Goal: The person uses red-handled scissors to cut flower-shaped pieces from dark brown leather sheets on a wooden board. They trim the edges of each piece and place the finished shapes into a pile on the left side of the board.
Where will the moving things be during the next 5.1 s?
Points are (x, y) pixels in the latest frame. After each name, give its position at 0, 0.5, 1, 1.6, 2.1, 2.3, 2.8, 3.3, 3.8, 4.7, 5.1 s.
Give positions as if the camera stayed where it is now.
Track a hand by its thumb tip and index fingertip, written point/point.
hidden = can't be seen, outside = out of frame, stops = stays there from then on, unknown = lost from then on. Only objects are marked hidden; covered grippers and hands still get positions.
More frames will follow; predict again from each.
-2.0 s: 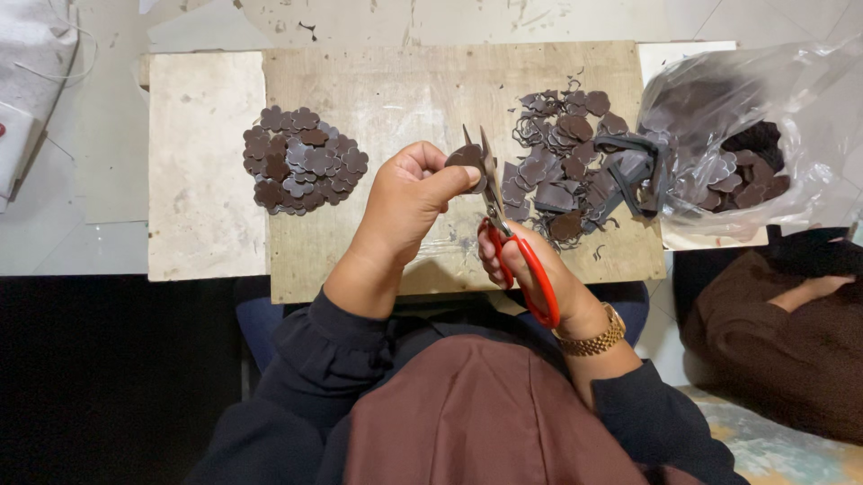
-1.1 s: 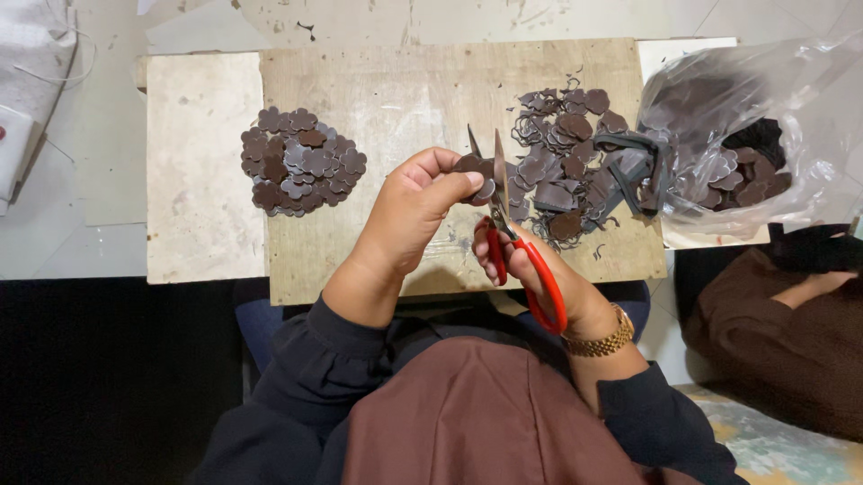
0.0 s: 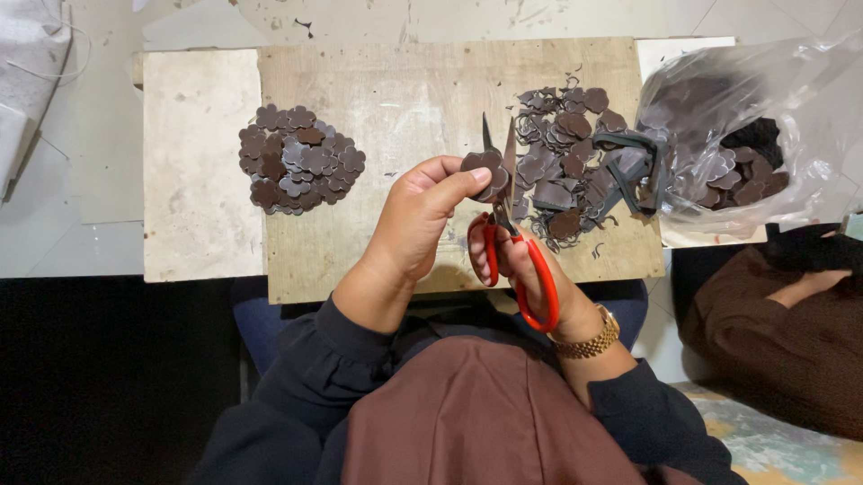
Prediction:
red-handled scissors: (502, 218) (500, 214) (496, 217) (490, 219) (486, 218) (484, 217) (503, 211) (499, 207) (495, 202) stops
dark brown leather flower piece: (484, 175) (485, 168) (478, 167) (467, 170) (457, 165) (453, 161) (470, 157) (462, 151) (460, 139) stops
left hand: (478, 175)/(484, 175) (480, 170)/(481, 174) (471, 165)/(474, 170) (463, 165)/(462, 173) (451, 160)/(454, 167) (448, 155)/(451, 161) (469, 152)/(482, 165) (462, 146)/(473, 156) (466, 145)/(470, 154) stops
right hand: (520, 245)/(476, 250) (501, 230)/(482, 244) (497, 233)/(482, 252) (492, 240)/(481, 261) (485, 243)/(481, 264) (483, 242)/(479, 264) (508, 228)/(491, 249) stops

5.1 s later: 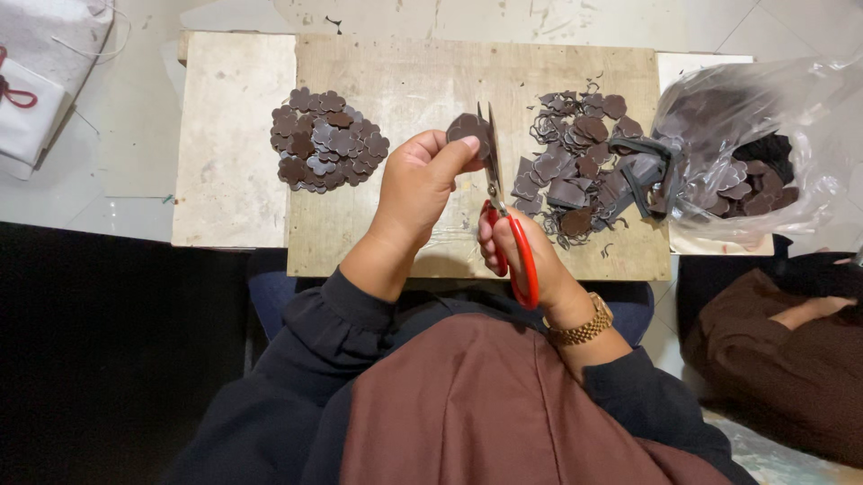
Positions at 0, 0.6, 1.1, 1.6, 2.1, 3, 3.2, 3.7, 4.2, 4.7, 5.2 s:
red-handled scissors: (495, 197) (500, 202) (493, 206) (498, 206) (496, 205) (500, 205) (504, 204) (508, 205) (512, 208) stops
dark brown leather flower piece: (468, 136) (472, 144) (470, 151) (472, 150) (475, 154) (482, 154) (485, 157) (490, 159) (492, 165) (481, 161) (492, 168)
left hand: (471, 142)/(470, 152) (474, 148)/(477, 158) (471, 156)/(469, 167) (472, 151)/(471, 163) (476, 159)/(473, 171) (483, 163)/(482, 164) (489, 166)/(486, 170) (492, 166)/(491, 169) (496, 172)/(493, 176) (491, 165)/(488, 157) (491, 169)/(493, 167)
right hand: (501, 218)/(486, 239) (514, 221)/(493, 243) (510, 224)/(484, 243) (513, 224)/(494, 247) (511, 225)/(491, 246) (513, 234)/(481, 239) (516, 235)/(483, 234) (525, 240)/(486, 238) (531, 240)/(487, 242) (527, 241)/(490, 248) (537, 242)/(489, 244)

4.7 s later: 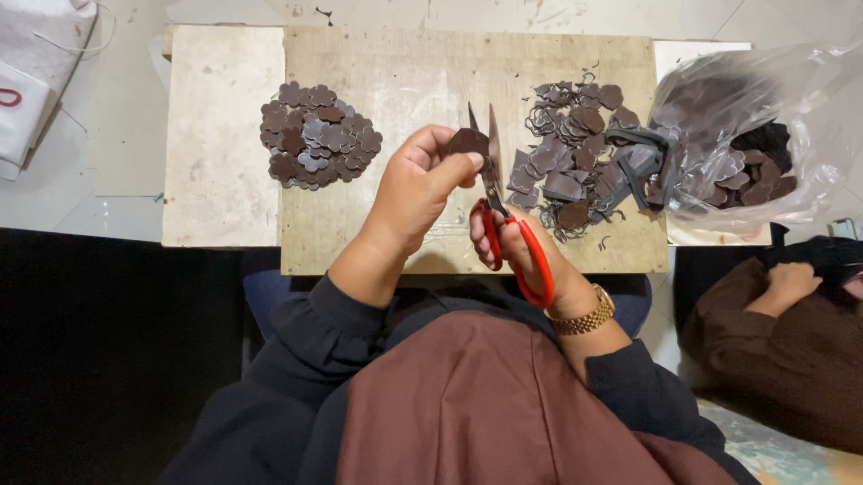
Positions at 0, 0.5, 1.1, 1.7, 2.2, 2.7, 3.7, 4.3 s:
dark brown leather flower piece: (467, 148) (477, 156) (481, 159) (477, 159) (462, 154) (455, 153) stops
left hand: (476, 152)/(473, 144) (477, 156)/(479, 155) (480, 161)/(475, 164) (477, 159)/(471, 162) (459, 150)/(452, 155) stops
right hand: (512, 227)/(478, 237) (522, 228)/(477, 233) (516, 219)/(480, 236) (503, 214)/(485, 238) (495, 216)/(484, 242) (490, 218)/(487, 244) (486, 223)/(470, 241) (485, 216)/(473, 244)

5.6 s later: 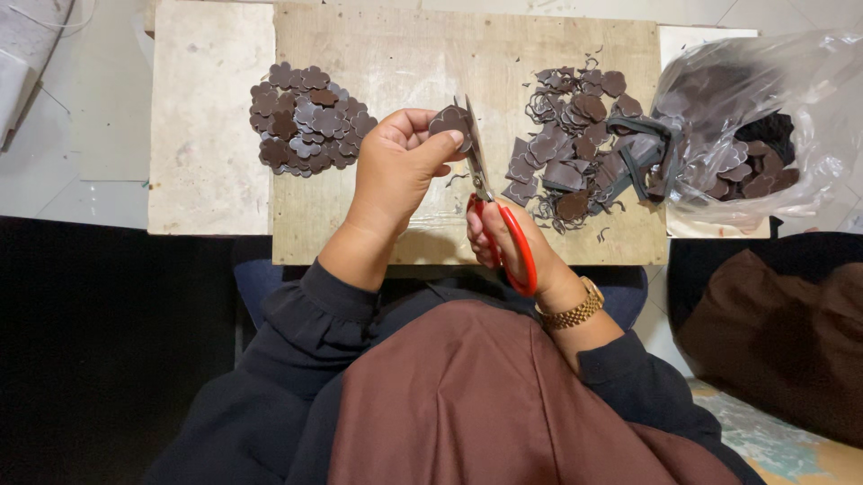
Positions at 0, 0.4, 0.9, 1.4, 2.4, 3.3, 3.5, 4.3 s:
dark brown leather flower piece: (452, 129) (453, 126) (452, 134) (453, 139) (461, 151) (473, 147) (476, 147) (455, 145)
left hand: (454, 133)/(449, 123) (449, 128)/(437, 110) (450, 136)/(431, 112) (455, 141)/(447, 134) (461, 152)/(466, 150) (469, 149)/(472, 150) (474, 149)/(471, 154) (454, 141)/(453, 143)

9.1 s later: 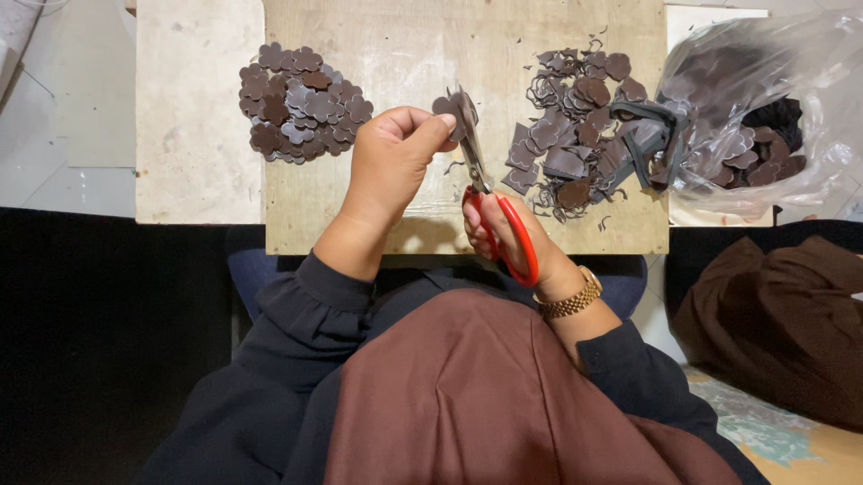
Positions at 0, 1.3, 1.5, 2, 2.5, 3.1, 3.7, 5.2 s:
dark brown leather flower piece: (454, 116) (460, 131) (457, 128) (453, 125) (455, 126) (463, 140) (460, 138) (475, 129)
left hand: (447, 120)/(447, 132) (458, 135)/(456, 135) (455, 132)/(453, 132) (453, 131)/(448, 125) (452, 135)/(447, 129) (464, 149)/(461, 142) (455, 141)/(456, 140) (472, 129)/(466, 136)
right hand: (487, 194)/(478, 226) (485, 204)/(457, 223) (485, 199)/(456, 226) (491, 196)/(462, 225) (486, 201)/(464, 219) (492, 204)/(455, 220) (497, 199)/(460, 220) (499, 190)/(473, 212)

